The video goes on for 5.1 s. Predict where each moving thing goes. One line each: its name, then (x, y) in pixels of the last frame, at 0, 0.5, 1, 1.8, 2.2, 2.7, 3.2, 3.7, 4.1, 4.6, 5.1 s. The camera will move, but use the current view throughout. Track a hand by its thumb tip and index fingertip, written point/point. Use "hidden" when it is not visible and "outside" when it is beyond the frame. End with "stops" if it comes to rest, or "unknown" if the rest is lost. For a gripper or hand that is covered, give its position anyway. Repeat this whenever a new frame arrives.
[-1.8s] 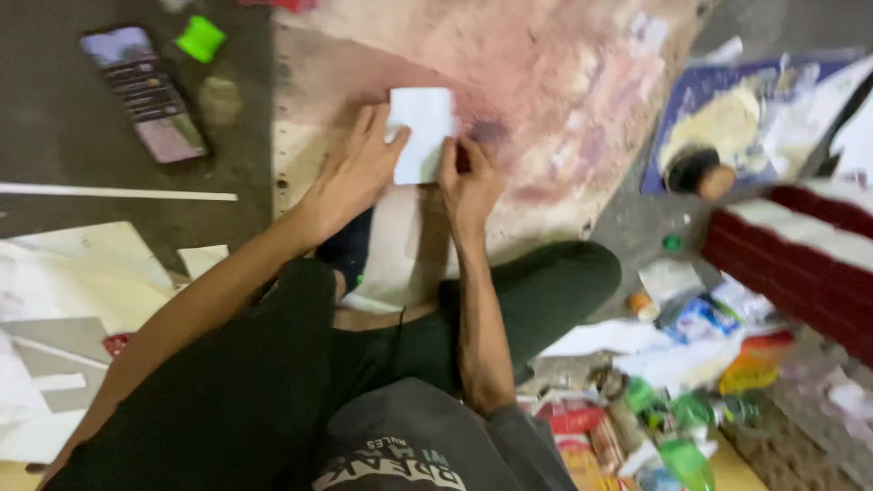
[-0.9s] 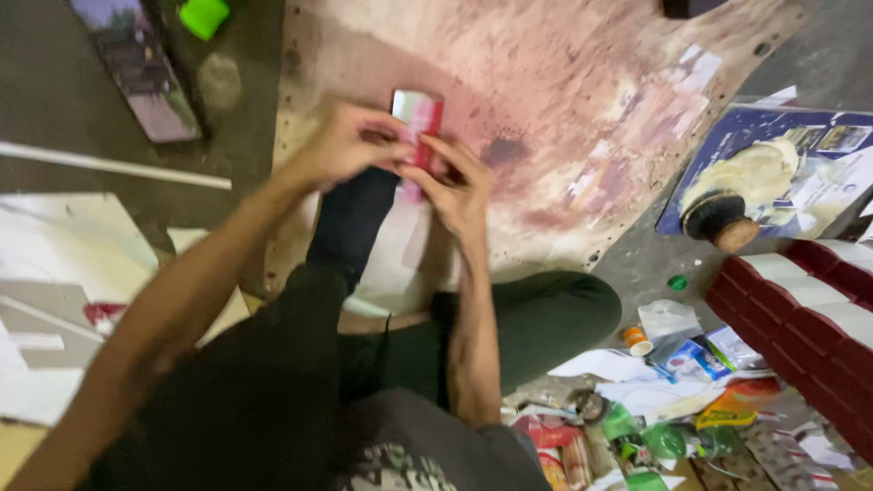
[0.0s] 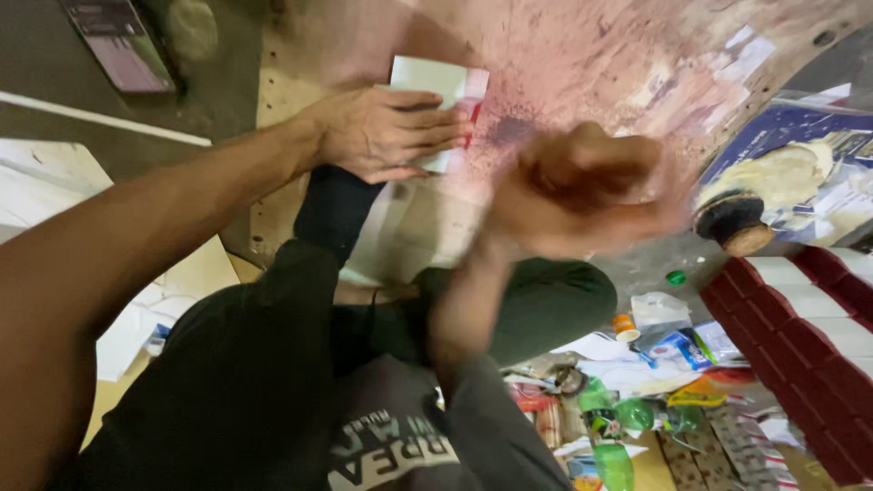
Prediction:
stack of red-and-white die-cut box cards: (434, 109) (438, 104) (440, 107) (449, 103) (455, 101) (456, 105) (455, 108) (451, 108) (456, 104) (457, 103) (403, 128)
dark rectangular block: outside outside outside outside outside outside (562, 67) (495, 100) (513, 100) (618, 46) (635, 43)
left hand: (444, 174)/(479, 118) (435, 168)/(477, 128) (431, 179)/(462, 143) (437, 174)/(446, 104) (463, 162)/(516, 93) (451, 174)/(503, 100) (454, 175)/(464, 84) (444, 171)/(458, 66) (439, 170)/(435, 44) (443, 155)/(440, 61) (399, 158)/(394, 136)
right hand: (530, 118)/(527, 105) (607, 201)/(617, 176) (663, 189)/(691, 150) (469, 111)/(480, 103) (451, 171)/(480, 124) (598, 1)/outside (529, 80)/(600, 65) (509, 99)/(560, 69) (492, 114)/(532, 82) (556, 89)/(581, 66) (422, 167)/(438, 120)

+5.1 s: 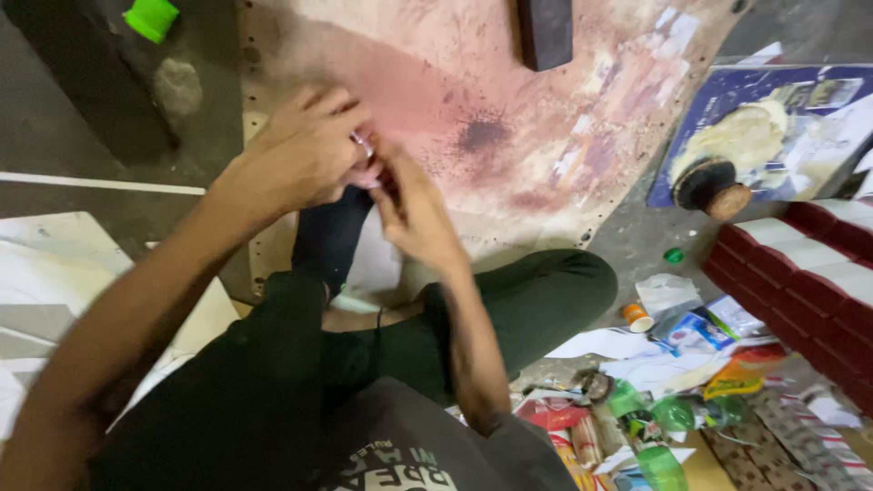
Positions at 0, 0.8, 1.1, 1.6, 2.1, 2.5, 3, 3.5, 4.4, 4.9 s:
stack of red-and-white die-cut box cards: (363, 153) (425, 152) (371, 170) (359, 172) (426, 132) (408, 131) (370, 137) (410, 127) (415, 127) (433, 145)
left hand: (364, 181)/(357, 162) (385, 149)/(402, 126) (336, 201)/(348, 171) (320, 208)/(353, 175) (392, 164)/(407, 127) (397, 156)/(390, 122) (360, 159)/(375, 139) (421, 146)/(410, 110) (429, 136)/(404, 91) (442, 135)/(426, 127)
right hand: (386, 186)/(393, 140) (431, 169)/(458, 140) (418, 184)/(436, 155) (376, 223)/(394, 135) (453, 154)/(463, 153) (418, 171)/(423, 155) (368, 168)/(383, 129) (434, 176)/(433, 129) (503, 106)/(510, 100) (648, 196)/(633, 176)

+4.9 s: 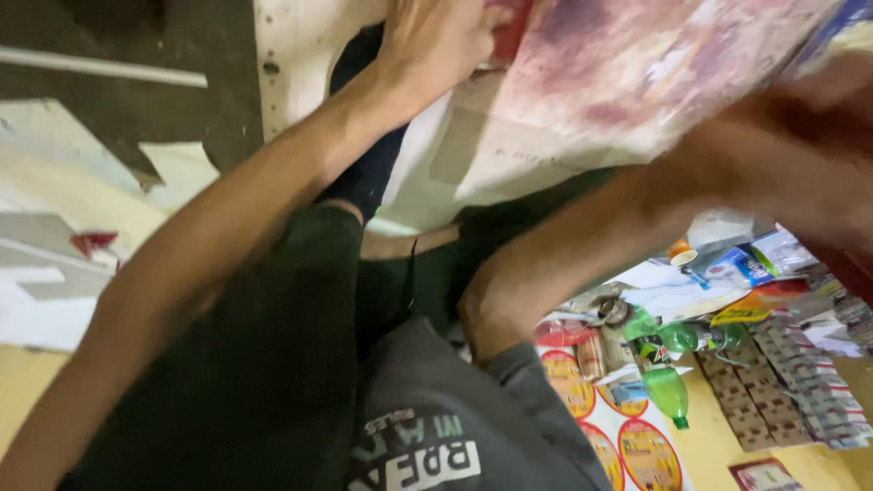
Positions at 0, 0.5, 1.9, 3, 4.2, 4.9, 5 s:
stack of red-and-white die-cut box cards: (498, 27) hidden outside outside outside outside outside
right hand: (802, 114)/(781, 85) outside (520, 58)/(528, 37) outside outside (523, 19)/outside (520, 36)/outside

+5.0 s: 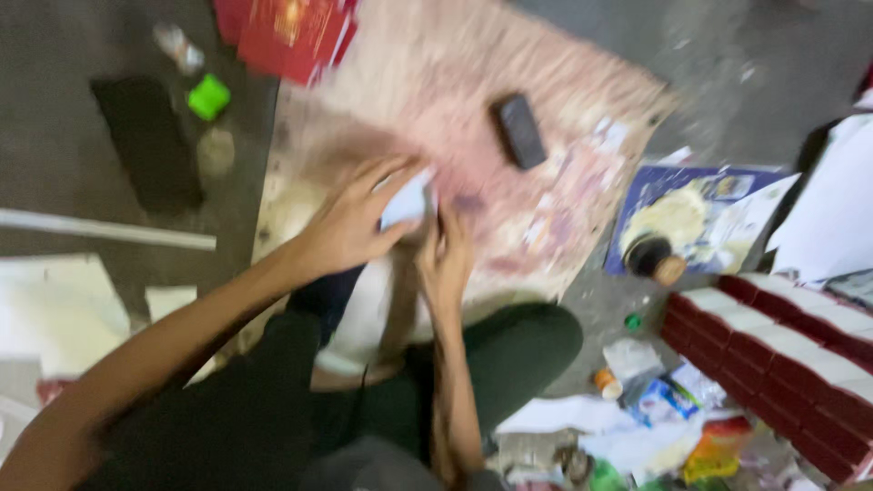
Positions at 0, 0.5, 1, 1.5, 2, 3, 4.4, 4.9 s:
stack of red-and-white die-cut box cards: (406, 199) (363, 238) (358, 230) (408, 203) (398, 199) (396, 198) (414, 191) (390, 192)
left hand: (409, 219)/(418, 160) (328, 249)/(349, 204) (323, 232)/(361, 214) (365, 237)/(392, 201) (382, 221)/(383, 190) (399, 212)/(391, 198) (413, 200)/(404, 187) (383, 240)/(407, 200)
right hand: (436, 226)/(443, 201) (385, 252)/(422, 194) (372, 255)/(397, 183) (437, 224)/(443, 222) (412, 227)/(412, 209) (412, 243)/(411, 194) (443, 178)/(455, 174) (402, 212)/(419, 211)

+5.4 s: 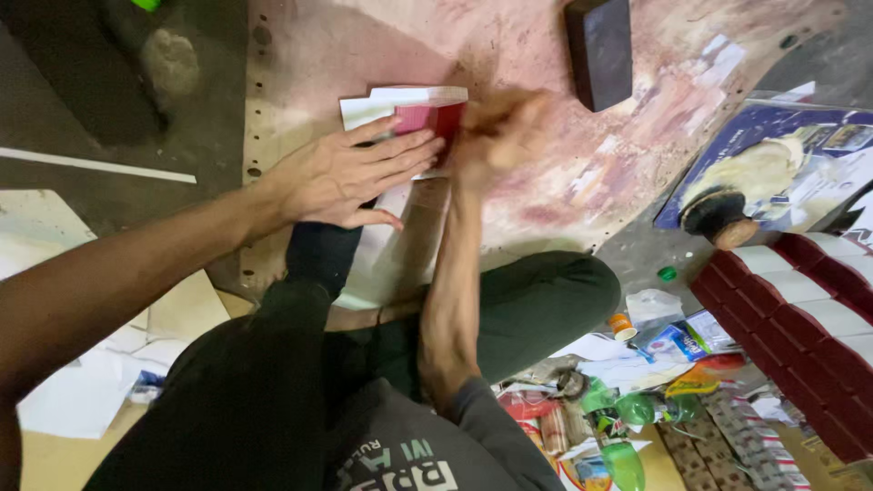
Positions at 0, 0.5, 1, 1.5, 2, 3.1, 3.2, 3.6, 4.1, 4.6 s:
stack of red-and-white die-cut box cards: hidden hidden hidden hidden hidden hidden hidden (404, 181) (412, 136) (386, 161)
dark rectangular block: (602, 52) (529, 95) (471, 129) (467, 132) (431, 126) (569, 64) stops
left hand: (392, 233)/(431, 161) (409, 208)/(433, 152) (406, 209)/(411, 156) (398, 206)/(400, 146) (404, 183)/(388, 117) unknown
right hand: (455, 87)/(506, 79) (569, 54)/(623, 38) (466, 127)/(513, 106) (472, 122)/(528, 100) (451, 128)/(461, 95) outside outside (449, 185)/(450, 149) (423, 136)/(479, 98) (401, 181)/(442, 142)

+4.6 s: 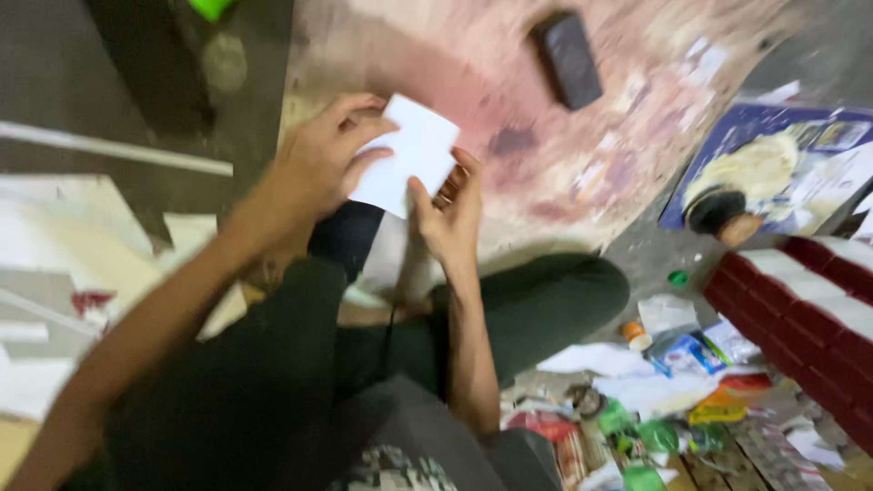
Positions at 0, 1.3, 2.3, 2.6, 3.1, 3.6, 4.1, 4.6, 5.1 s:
stack of red-and-white die-cut box cards: (404, 155) (428, 123) (425, 134) (432, 133) (435, 132) (441, 118) (429, 125) (446, 122) (445, 123)
left hand: (377, 160)/(391, 127) (406, 168)/(408, 127) (413, 200)/(454, 160) (420, 191)/(464, 156) (423, 192)/(464, 161) (436, 179)/(484, 145) (434, 190)/(485, 111) (436, 187)/(485, 117) (437, 176)/(454, 101)
right hand: (417, 177)/(455, 143) (457, 157)/(459, 144) (447, 165)/(459, 132) (478, 159)/(488, 116) (523, 75)/(550, 51) (455, 185)/(465, 149) (529, 95)/(566, 48) (516, 107)/(525, 90) (452, 146)/(482, 126)

